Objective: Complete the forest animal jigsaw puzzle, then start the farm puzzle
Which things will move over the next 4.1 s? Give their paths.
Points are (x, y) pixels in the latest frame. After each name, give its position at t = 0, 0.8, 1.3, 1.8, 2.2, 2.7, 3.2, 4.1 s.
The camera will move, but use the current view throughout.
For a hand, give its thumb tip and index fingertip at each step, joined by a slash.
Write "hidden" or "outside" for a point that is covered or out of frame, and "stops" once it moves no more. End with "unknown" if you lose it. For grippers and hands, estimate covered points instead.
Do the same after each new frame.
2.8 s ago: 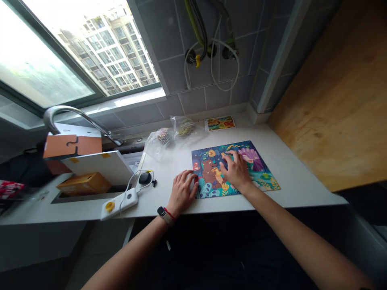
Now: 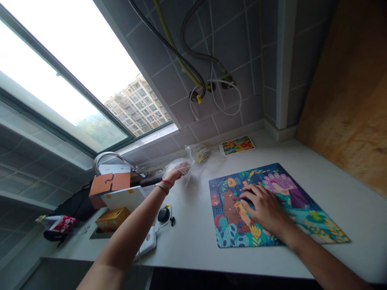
large clear plastic bag: (180, 173) (223, 243) (198, 195) (175, 166) stops
bunch of farm puzzle pieces: (183, 169) (208, 256) (175, 286) (182, 280) (196, 209) (233, 192) (229, 191) (239, 183)
left hand: (188, 166)/(188, 165) (219, 283)/(229, 265) (184, 277)/(200, 262) outside/(202, 253) (212, 220)/(198, 188) (248, 212)/(227, 172) (250, 225)/(220, 172) (197, 228)/(200, 225)
right hand: (243, 198)/(240, 199) (238, 225)/(228, 218) (201, 177)/(198, 177) (201, 183)/(200, 172) (225, 196)/(222, 190) (240, 208)/(231, 177) (241, 210)/(229, 176) (237, 193)/(235, 169)

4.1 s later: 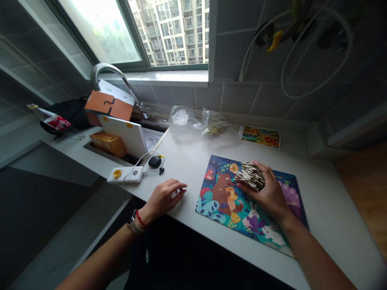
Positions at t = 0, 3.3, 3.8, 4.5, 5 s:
bunch of farm puzzle pieces: (250, 176) (249, 174) (248, 175) (252, 174) (258, 170)
right hand: (239, 182)/(250, 160) (237, 185)/(248, 160) (237, 186)/(247, 160) (241, 183)/(254, 159) (260, 171)/(250, 162)

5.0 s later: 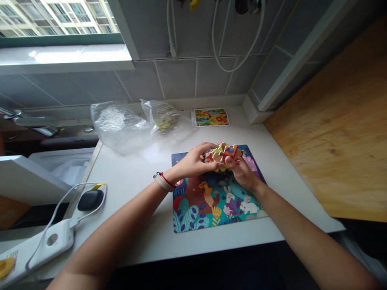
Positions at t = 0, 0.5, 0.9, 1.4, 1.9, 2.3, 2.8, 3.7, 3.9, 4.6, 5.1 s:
bunch of farm puzzle pieces: (222, 155) (221, 156) (217, 151) (215, 150) (216, 154) (217, 154) (206, 150) (218, 159) (220, 154) (223, 153) (220, 155)
left hand: (223, 166)/(224, 150) (226, 170)/(226, 151) (221, 162)/(219, 148) (221, 164)/(216, 147) (217, 164)/(218, 150) (218, 167)/(217, 149) (214, 158)/(212, 145) (213, 175)/(219, 151) (209, 167)/(215, 148) (213, 157)/(217, 147) (212, 145)/(212, 147)
right hand: (224, 157)/(212, 149) (223, 159)/(215, 141) (221, 156)/(223, 146) (226, 150)/(224, 152) (219, 160)/(220, 148) (221, 157)/(227, 151) unknown

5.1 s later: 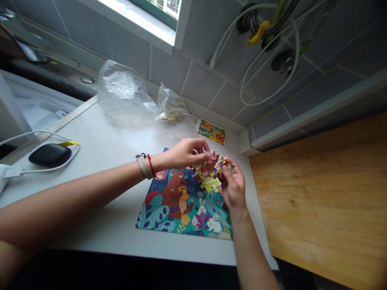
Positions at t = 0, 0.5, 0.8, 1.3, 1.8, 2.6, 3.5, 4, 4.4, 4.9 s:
bunch of farm puzzle pieces: (210, 168) (202, 167) (201, 166) (204, 170) (198, 172) (214, 171) (230, 175) stops
left hand: (212, 156)/(209, 157) (194, 166)/(185, 167) (187, 163)/(185, 158) (188, 164)/(200, 159) (186, 167)/(205, 156) (191, 174)/(200, 169) (202, 213)/(193, 194) (181, 214)/(197, 199) (178, 231)/(196, 208) (97, 235)/(115, 220)
right hand: (223, 166)/(225, 159) (224, 164)/(220, 164) (217, 168)/(217, 163) (205, 175)/(209, 160) (194, 184)/(202, 161) (209, 171)/(212, 157) (164, 258)/(172, 213) (210, 189)/(203, 182) (216, 173)/(209, 172) (203, 174)/(198, 174)

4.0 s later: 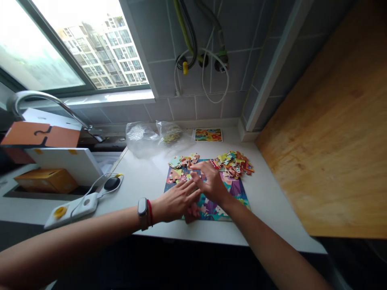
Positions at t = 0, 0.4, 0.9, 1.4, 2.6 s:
left hand: (192, 205)/(203, 191) (190, 217)/(200, 196) (132, 214)/(140, 206) (103, 233)/(108, 227) (150, 262)/(158, 264)
right hand: (192, 173)/(188, 171) (201, 163)/(197, 164) (195, 168)/(193, 169) (194, 170)/(193, 172) (195, 172)/(195, 173)

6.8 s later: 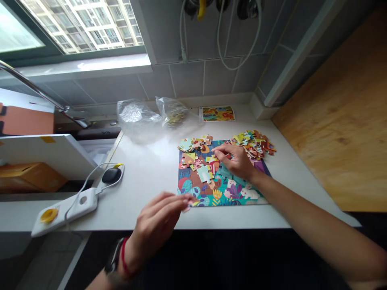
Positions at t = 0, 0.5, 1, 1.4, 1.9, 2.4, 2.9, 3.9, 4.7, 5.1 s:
pink pig puzzle piece: (198, 164) (209, 156) (215, 156) (229, 192) (229, 192) (229, 192) (229, 192) (226, 178) (213, 172) (211, 180)
mint green puzzle piece: (204, 173) (204, 173) (204, 173) (204, 173) (205, 175) (211, 181) (210, 181) (218, 156) stops
pink and yellow puzzle piece: hidden hidden (197, 160) (197, 160) (190, 158) (196, 162) (194, 174) stops
left hand: (179, 208)/(190, 205) (199, 160)/(210, 158) (196, 157)/(204, 153) (187, 165)/(199, 155) (185, 159)/(191, 154) (195, 164)/(204, 157) (203, 183)/(201, 151) (197, 185)/(205, 169) (203, 172)/(201, 170) (200, 172)/(202, 171)
right hand: (215, 151)/(212, 154) (214, 156)/(209, 151) (221, 146)/(224, 156) (214, 164)/(219, 172) (210, 182)/(207, 179) (210, 171)/(209, 170) (210, 171)/(205, 168) (222, 173)/(218, 166) (211, 168)/(213, 165) (208, 173)/(215, 172)

